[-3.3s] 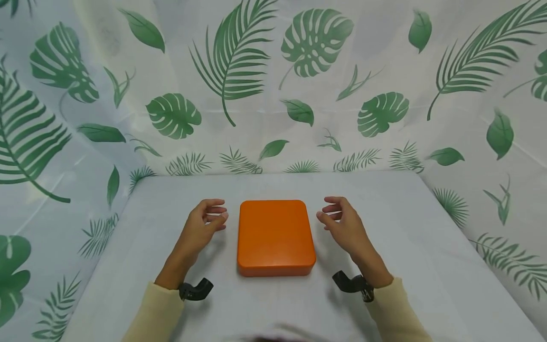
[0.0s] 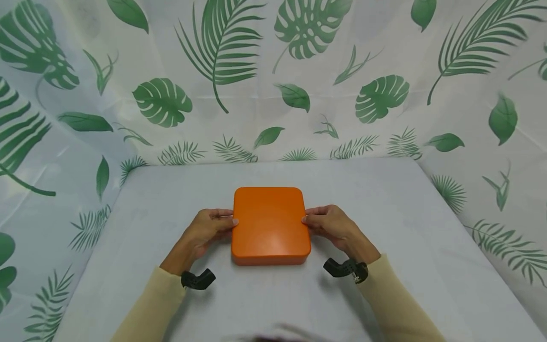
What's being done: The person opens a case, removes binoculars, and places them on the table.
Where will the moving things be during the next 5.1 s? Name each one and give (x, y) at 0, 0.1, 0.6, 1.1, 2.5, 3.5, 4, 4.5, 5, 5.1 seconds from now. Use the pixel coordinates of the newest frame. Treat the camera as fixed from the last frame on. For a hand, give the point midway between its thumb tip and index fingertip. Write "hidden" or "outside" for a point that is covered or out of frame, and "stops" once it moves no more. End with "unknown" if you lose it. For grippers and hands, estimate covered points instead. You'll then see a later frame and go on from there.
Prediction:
orange square lid: (270, 221) (271, 222) (270, 222) (265, 214) (211, 218) (178, 230) (165, 232) (161, 239) stops
left hand: (247, 216) (246, 216) (245, 215) (239, 212) (182, 223) (151, 233) (140, 234) (139, 240) stops
right hand: (312, 217) (311, 216) (313, 213) (310, 211) (259, 219) (222, 228) (210, 231) (204, 239) stops

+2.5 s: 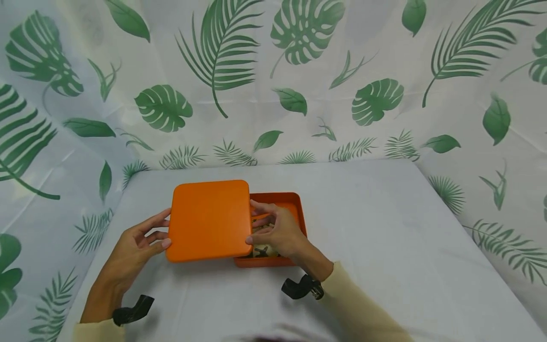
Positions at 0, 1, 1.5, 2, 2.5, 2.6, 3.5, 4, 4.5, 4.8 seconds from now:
orange square lid: (210, 219) (178, 231) (166, 233) (162, 240) (164, 243) stops
left hand: (183, 224) (153, 234) (142, 236) (141, 242) (141, 242) (141, 243) (142, 243) (142, 242) (136, 232) (135, 229)
right hand: (257, 220) (222, 229) (210, 232) (204, 240) (204, 244) (204, 244) (205, 243) (203, 244) (199, 242) (193, 242)

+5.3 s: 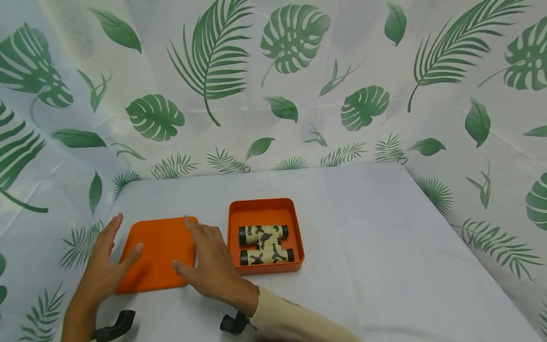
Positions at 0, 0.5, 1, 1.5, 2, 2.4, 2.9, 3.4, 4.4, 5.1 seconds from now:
left hand: (143, 227) (168, 221) (186, 218) (198, 220) (211, 220) (221, 221) (230, 226) (243, 229) (234, 210) (243, 213)
right hand: (188, 237) (204, 225) (228, 214) (244, 211) (260, 209) (268, 212) (274, 218) (281, 221) (287, 217) (289, 217)

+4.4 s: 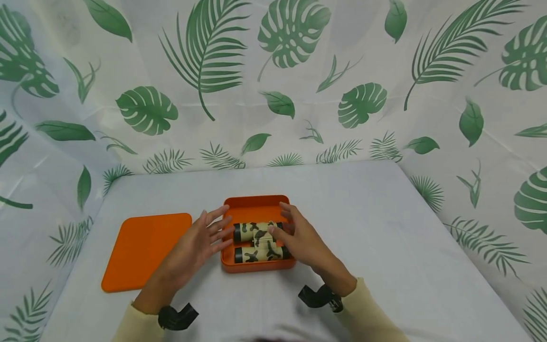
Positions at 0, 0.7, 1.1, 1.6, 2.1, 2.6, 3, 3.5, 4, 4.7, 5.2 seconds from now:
camouflage binoculars: (260, 241) (260, 241) (260, 241) (259, 239) (259, 229) (261, 227) (264, 225) (274, 221) (292, 219) (306, 217) (317, 216)
left hand: (229, 207) (238, 210) (248, 217) (257, 224) (256, 226) (256, 225) (259, 223) (270, 218) (286, 215) (301, 213) (312, 212)
right hand: (283, 214) (285, 215) (280, 223) (280, 225) (280, 219) (283, 221) (286, 220) (298, 216) (315, 214) (329, 214) (340, 213)

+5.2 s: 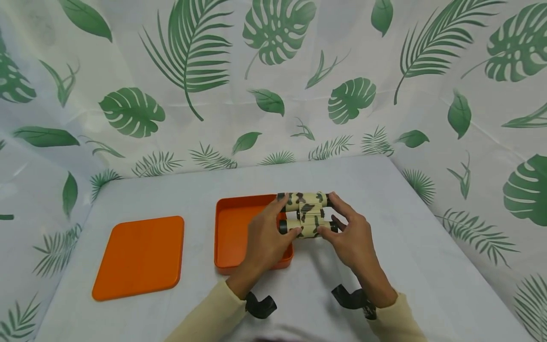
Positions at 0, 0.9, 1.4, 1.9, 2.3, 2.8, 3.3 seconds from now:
camouflage binoculars: (308, 215) (328, 216) (338, 220) (339, 222) (340, 224) (340, 227) (340, 229)
left hand: (304, 211) (324, 211) (334, 214) (337, 217) (340, 220) stops
right hand: (332, 211) (355, 213) (363, 216) (366, 218) (367, 219) (365, 224) (365, 226)

